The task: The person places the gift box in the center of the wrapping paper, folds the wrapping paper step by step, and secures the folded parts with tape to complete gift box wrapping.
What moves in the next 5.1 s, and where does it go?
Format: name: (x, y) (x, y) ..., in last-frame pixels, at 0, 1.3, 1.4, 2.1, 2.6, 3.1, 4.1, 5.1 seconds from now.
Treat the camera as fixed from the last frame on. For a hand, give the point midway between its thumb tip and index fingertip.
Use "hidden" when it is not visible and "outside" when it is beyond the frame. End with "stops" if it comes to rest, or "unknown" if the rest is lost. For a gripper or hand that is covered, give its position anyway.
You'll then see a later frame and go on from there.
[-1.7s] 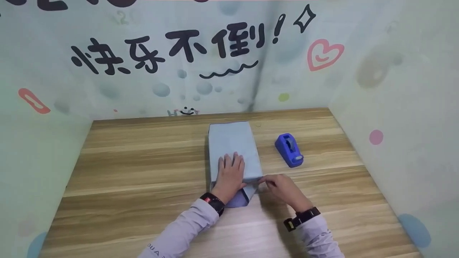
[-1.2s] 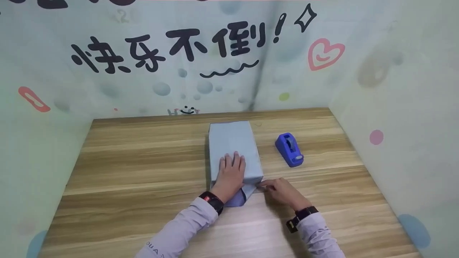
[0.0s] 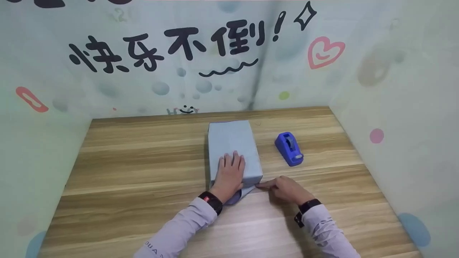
left hand: (242, 165) (242, 165) (242, 165) (241, 165) (241, 165) (238, 162) (216, 176) (223, 186)
right hand: (264, 182) (250, 191) (246, 196) (256, 188) (247, 198) (241, 166) (236, 166) (235, 166)

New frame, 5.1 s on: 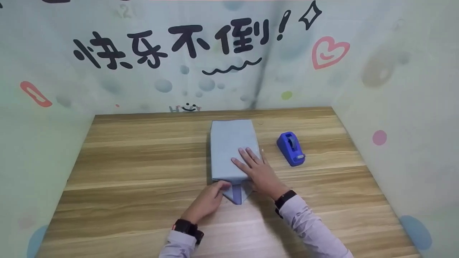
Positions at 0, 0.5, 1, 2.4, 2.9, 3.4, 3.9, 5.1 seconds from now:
left hand: (224, 184) (216, 189) (221, 193) (215, 182) (213, 181) (214, 187) (226, 198) (225, 172)
right hand: (237, 165) (238, 165) (233, 175) (235, 177) (236, 176) (236, 177) (236, 177) (234, 172)

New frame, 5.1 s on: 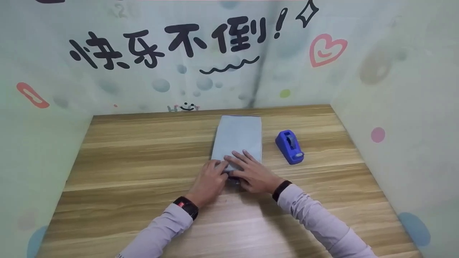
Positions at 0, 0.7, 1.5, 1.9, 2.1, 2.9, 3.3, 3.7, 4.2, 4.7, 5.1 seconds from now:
left hand: (223, 171) (217, 163) (225, 173) (231, 172) (229, 173) (231, 171) (223, 174) (226, 173) (232, 172) stops
right hand: (232, 171) (233, 163) (234, 172) (235, 172) (242, 169) (242, 171) (241, 171) (241, 171) (241, 171) (287, 146) (296, 148)

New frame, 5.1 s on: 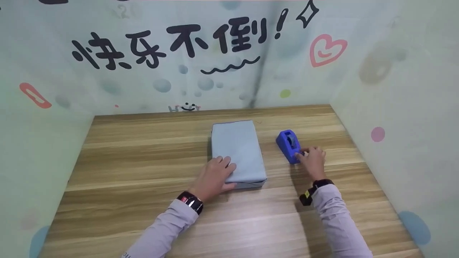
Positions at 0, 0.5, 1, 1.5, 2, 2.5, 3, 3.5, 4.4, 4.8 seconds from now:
piece of clear tape: hidden hidden hidden (302, 156) (302, 157) (303, 157) (240, 181) hidden hidden hidden
right hand: (297, 147) (295, 145) (302, 140) (304, 149) (302, 151) (300, 148) (241, 174) (237, 171) (238, 171) (244, 167)

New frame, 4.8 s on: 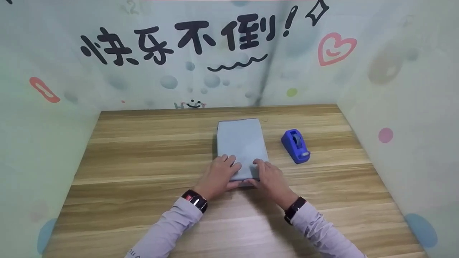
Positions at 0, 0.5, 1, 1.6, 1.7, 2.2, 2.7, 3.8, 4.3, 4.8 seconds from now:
gift box in light blue wrapping paper: (242, 152) (242, 153) (244, 156) (245, 167) (245, 171) stops
left hand: (239, 169) (233, 162) (224, 165) (219, 169) (221, 169) (223, 156) (223, 157) (216, 151) (214, 154) (209, 154)
right hand: (249, 166) (264, 159) (266, 167) (264, 182) (263, 178) (266, 153) (265, 157) (273, 151) unknown

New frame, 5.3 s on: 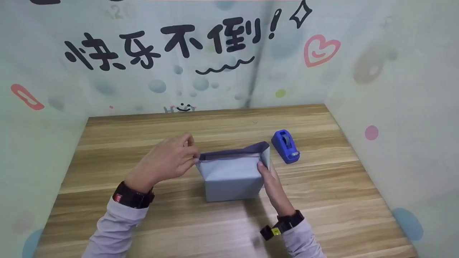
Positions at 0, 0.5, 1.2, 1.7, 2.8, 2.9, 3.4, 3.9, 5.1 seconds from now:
left hand: (198, 155) (201, 158) (201, 141) (207, 158) (206, 155) (206, 154) (204, 153) (255, 171) (256, 175)

